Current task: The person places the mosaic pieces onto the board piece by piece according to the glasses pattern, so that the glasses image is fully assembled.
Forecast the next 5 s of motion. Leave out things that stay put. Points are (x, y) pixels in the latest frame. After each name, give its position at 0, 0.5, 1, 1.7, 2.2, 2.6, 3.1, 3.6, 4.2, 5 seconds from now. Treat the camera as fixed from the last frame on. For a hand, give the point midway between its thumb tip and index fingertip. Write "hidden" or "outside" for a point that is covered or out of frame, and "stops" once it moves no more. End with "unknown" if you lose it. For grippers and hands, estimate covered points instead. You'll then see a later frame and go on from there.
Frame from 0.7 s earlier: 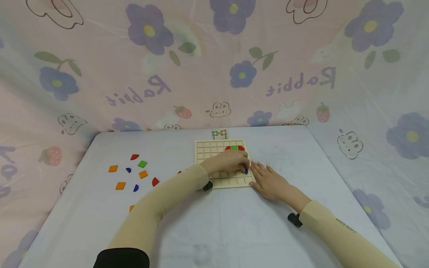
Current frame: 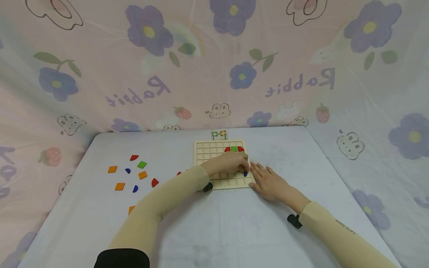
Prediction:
blue semicircle piece: (180, 199) (180, 199) (180, 199) (180, 199) (182, 199) (181, 199) (186, 199) (213, 185) (238, 176) (241, 181)
left hand: (248, 174) (247, 170) (215, 158) (181, 197) (184, 202) (182, 204) (188, 203) (215, 189) (241, 179) (244, 184)

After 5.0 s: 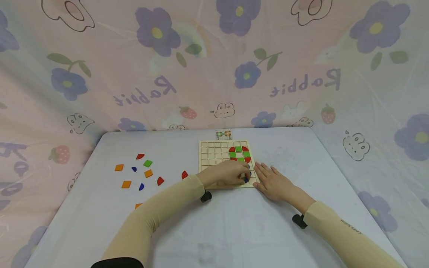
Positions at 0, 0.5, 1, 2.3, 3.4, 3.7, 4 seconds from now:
orange square piece: (148, 173) (148, 173) (148, 173) (148, 173) (148, 173) (159, 167) (178, 161)
left hand: (249, 183) (247, 179) (216, 162) (146, 176) (147, 176) (159, 170) (178, 164)

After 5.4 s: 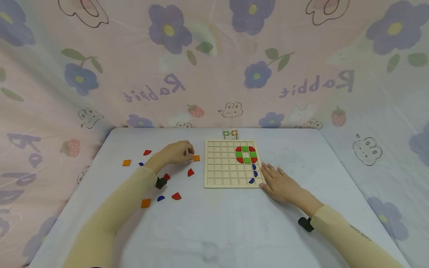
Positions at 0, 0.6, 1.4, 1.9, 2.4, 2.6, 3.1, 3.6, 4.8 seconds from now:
green square piece: hidden (155, 160) (159, 158) (195, 147) (228, 150) (232, 151) (233, 155) stops
left hand: (192, 158) (154, 161) (159, 159) (194, 150) (228, 151) (232, 153) (234, 157) (229, 148) (198, 160)

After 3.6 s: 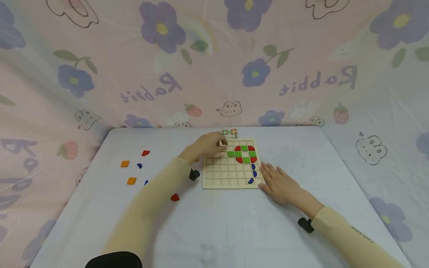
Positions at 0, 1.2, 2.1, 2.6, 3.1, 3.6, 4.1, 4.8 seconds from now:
orange square piece: hidden (195, 159) (212, 154) (223, 155) stops
left hand: (228, 147) (196, 161) (215, 154) (226, 156) (226, 156) (225, 156) (217, 152) (188, 174)

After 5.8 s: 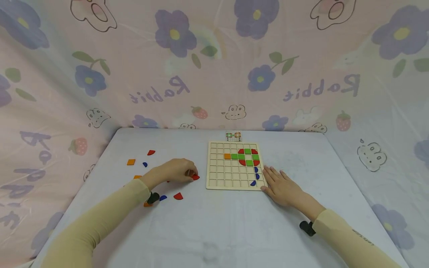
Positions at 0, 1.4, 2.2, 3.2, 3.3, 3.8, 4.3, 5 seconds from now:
red quarter-circle piece: (196, 177) (224, 151) stops
left hand: (196, 180) (228, 154) (232, 149) (229, 150) (229, 149) (208, 142) (158, 153) (129, 164)

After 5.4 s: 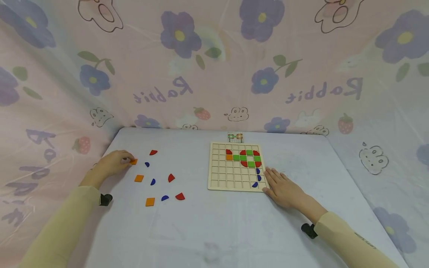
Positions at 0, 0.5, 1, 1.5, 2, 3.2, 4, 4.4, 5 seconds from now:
orange square piece: (133, 162) (136, 161) (161, 151) (191, 145) (212, 145) (223, 152) stops
left hand: (132, 163) (136, 161) (161, 153) (191, 148) (213, 147) (225, 154) (203, 144) (171, 143) (153, 153)

